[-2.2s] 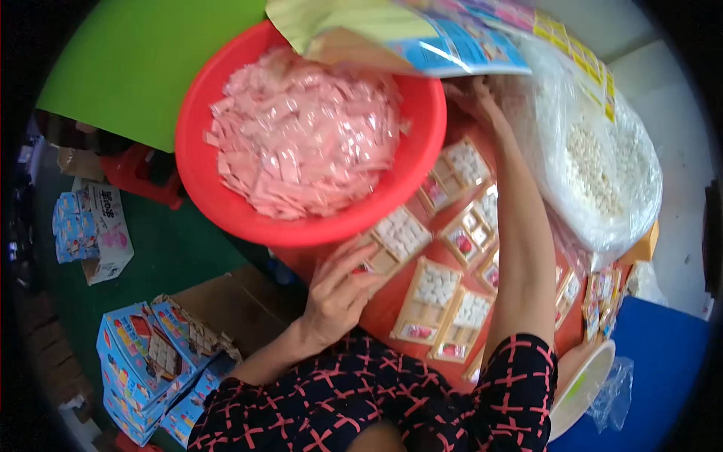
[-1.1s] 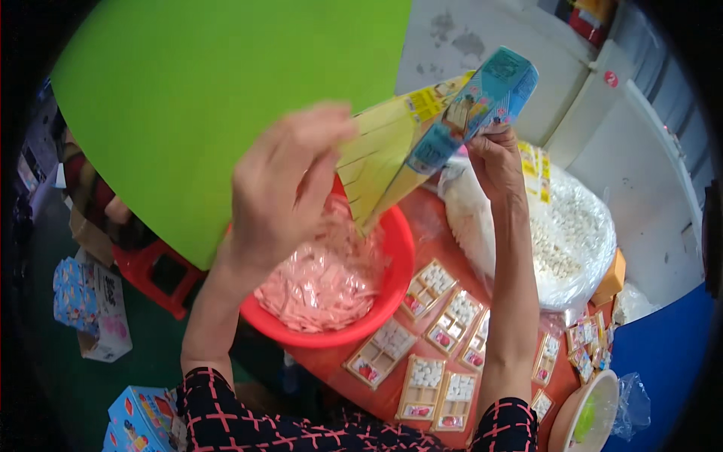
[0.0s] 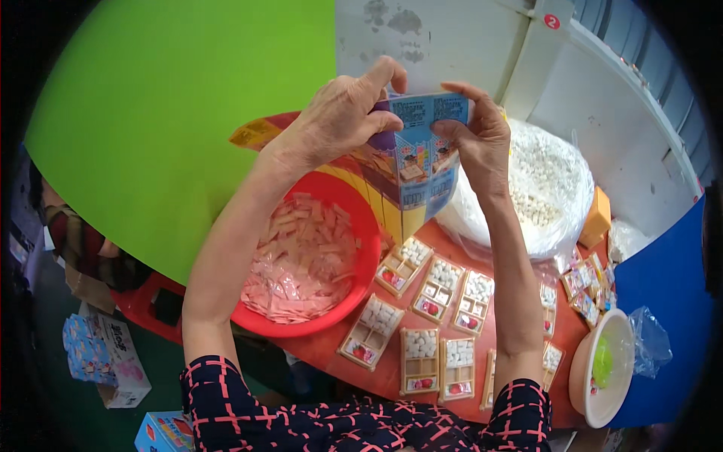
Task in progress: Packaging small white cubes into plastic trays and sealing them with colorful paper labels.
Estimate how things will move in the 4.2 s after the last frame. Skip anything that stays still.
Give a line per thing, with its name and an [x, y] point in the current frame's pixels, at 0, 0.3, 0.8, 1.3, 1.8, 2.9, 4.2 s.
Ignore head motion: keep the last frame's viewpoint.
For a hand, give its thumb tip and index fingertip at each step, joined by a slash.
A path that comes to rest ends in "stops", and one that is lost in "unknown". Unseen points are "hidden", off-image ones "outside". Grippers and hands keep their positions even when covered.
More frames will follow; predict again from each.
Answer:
sheet of colorful labels: [378, 164] [390, 179] [402, 185] [415, 190] [412, 193] [410, 187] [425, 177]
left hand: [396, 119]/[394, 82] [407, 149]/[424, 115] [419, 146]/[421, 137] [429, 151]/[432, 141] [410, 147]/[414, 126] [381, 142]/[373, 136] [370, 133]/[367, 108]
right hand: [437, 125]/[443, 85] [450, 151]/[453, 123] [478, 148]/[482, 127] [482, 159]/[481, 147] [438, 157]/[440, 133] [427, 139]/[430, 130] [423, 124]/[421, 115]

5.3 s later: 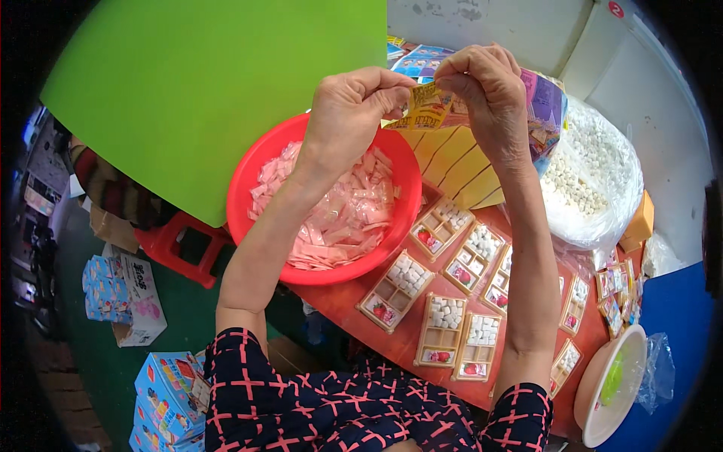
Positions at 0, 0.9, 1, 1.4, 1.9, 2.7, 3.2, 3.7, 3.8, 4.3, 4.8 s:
sheet of colorful labels: [463, 141] [459, 143] [460, 145] [455, 152] [449, 151] [447, 148] [450, 141] [510, 119] [490, 90] [341, 97] [395, 158]
yellow label strip: [404, 111] [429, 110] [430, 110] [427, 113] [432, 110] [422, 111] [422, 102] [420, 113] [429, 137] [615, 328] [548, 435]
left hand: [407, 92]/[414, 87] [412, 99]/[417, 97] [412, 100]/[417, 98] [408, 106]/[416, 103] [427, 111]/[424, 105] [414, 94]/[422, 101] [410, 86]/[416, 90] [394, 77]/[397, 85] [362, 49]/[366, 60] [284, 99]/[274, 95] [439, 147]/[443, 130]
right hand: [445, 76]/[449, 77] [456, 85]/[462, 67] [456, 84]/[463, 65] [449, 88]/[453, 69] [448, 94]/[455, 73] [437, 112]/[434, 107] [442, 98]/[429, 87] [428, 117]/[431, 103] [457, 143]/[461, 126] [633, 364]/[632, 347] outside/[573, 444]

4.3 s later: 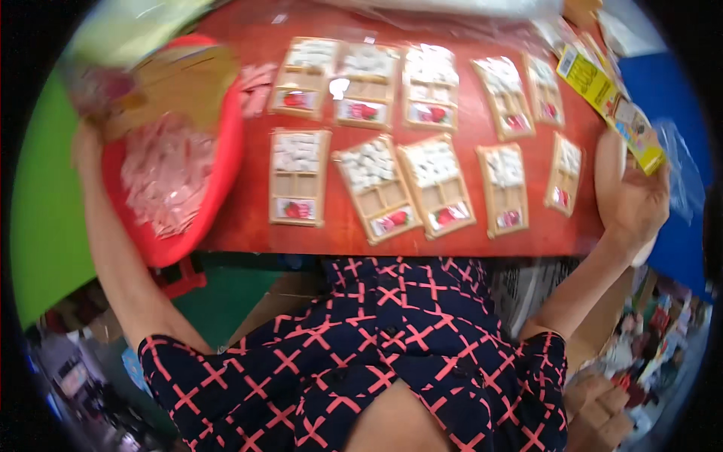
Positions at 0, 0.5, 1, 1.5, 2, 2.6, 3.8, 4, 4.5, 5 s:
sheet of colorful labels: [147, 62] [142, 87] [181, 45] stops
yellow label strip: [610, 107] [583, 262] [559, 283] [562, 274] [553, 267] [542, 226] [537, 261] [550, 259] [543, 245] [546, 259]
plastic tray of white cubes: [564, 173] [564, 173] [564, 173] [564, 173] [564, 173] [564, 173] [564, 260] [579, 255] [573, 233] [588, 283]
left hand: [98, 122]/[91, 128] [135, 46]/[135, 27] [539, 191]/[556, 161] [538, 220]/[567, 198] [545, 258]/[540, 219] [531, 211]/[529, 181] [532, 253]/[526, 241] [545, 250]/[544, 239] [529, 246]/[521, 242] [526, 269]/[538, 266]
right hand: [657, 158]/[645, 134] [626, 293]/[617, 267] [599, 306]/[591, 299] [600, 303]/[590, 293] [592, 285]/[579, 275] [557, 223]/[559, 231] [557, 260]/[561, 279] [566, 250]/[570, 262] [558, 233]/[577, 225] [576, 267]/[566, 262]

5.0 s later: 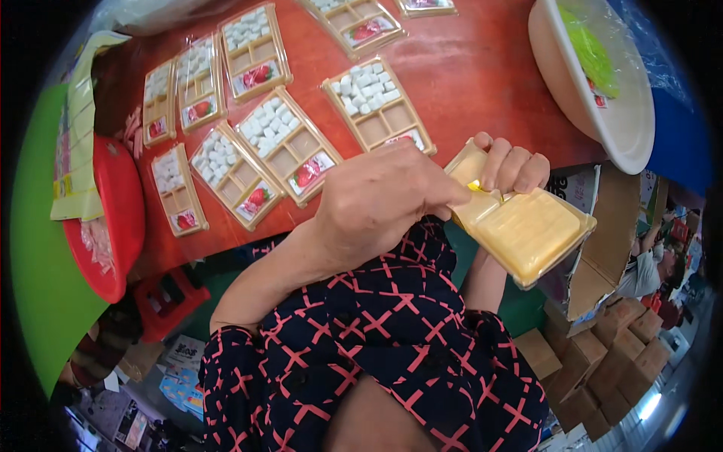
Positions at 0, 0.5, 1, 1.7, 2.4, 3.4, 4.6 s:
yellow label strip: [473, 186] [445, 216] [436, 99] [449, 73] [457, 93] [481, 165] [500, 126]
plastic tray of white cubes: [520, 217] [497, 180] [455, 76] [464, 68] [474, 77] [525, 149] [537, 101]
left hand: [441, 208]/[452, 200] [393, 164]/[391, 135] [430, 91]/[415, 88] [452, 90]/[425, 57] [434, 73]/[436, 71] [480, 154]/[460, 137] [489, 110]/[487, 102]
right hand: [535, 188]/[519, 184] [525, 158]/[505, 159] [470, 84]/[466, 70] [477, 74]/[472, 69] [490, 88]/[477, 74] [528, 120]/[512, 129] [532, 81]/[514, 85]

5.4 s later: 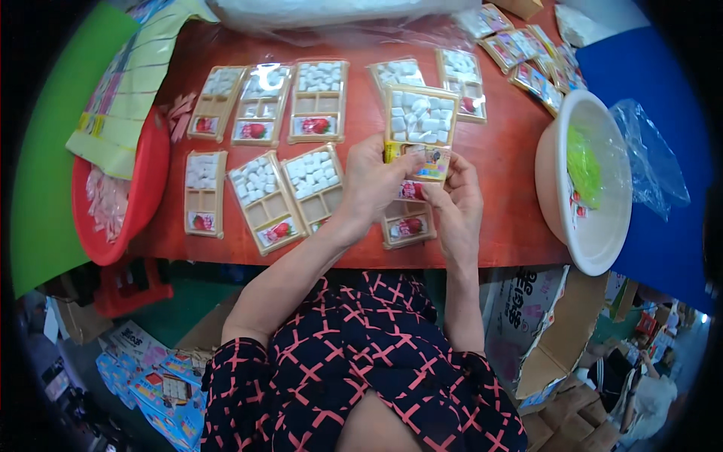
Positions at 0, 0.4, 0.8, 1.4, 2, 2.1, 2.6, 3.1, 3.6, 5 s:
sheet of colorful labels: [127, 88] [127, 88] [127, 88] [127, 88] [134, 80] [134, 79] [66, 101] [55, 115] [66, 110] hidden
yellow label strip: [420, 162] [422, 150] [474, 97] hidden hidden hidden hidden hidden hidden hidden
plastic tray of white cubes: [419, 141] [427, 134] [475, 93] [506, 37] hidden hidden hidden hidden hidden hidden
yellow label strip: hidden hidden hidden hidden [98, 118] [95, 119] [51, 103] [49, 117] [58, 113] hidden
left hand: [423, 154]/[424, 143] [412, 167]/[417, 142] [379, 147]/[381, 128] [171, 168]/[178, 148] [96, 125]/[88, 140] [91, 117]/[89, 125] unknown
right hand: [427, 183]/[441, 151] [428, 170]/[446, 151] [484, 115]/[491, 109] [513, 43]/[506, 38] [192, 69]/[195, 39] [195, 61]/[195, 40] unknown

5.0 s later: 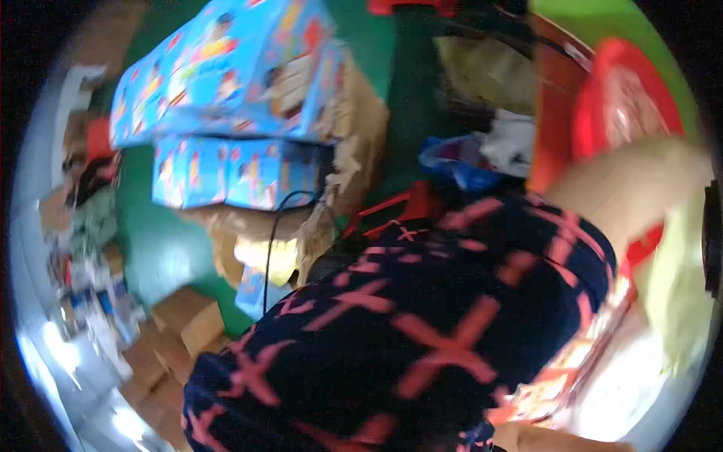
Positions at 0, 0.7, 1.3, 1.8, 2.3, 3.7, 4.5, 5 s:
yellow label strip: hidden [487, 442] [458, 431] [463, 429] [460, 409] [484, 383] stops

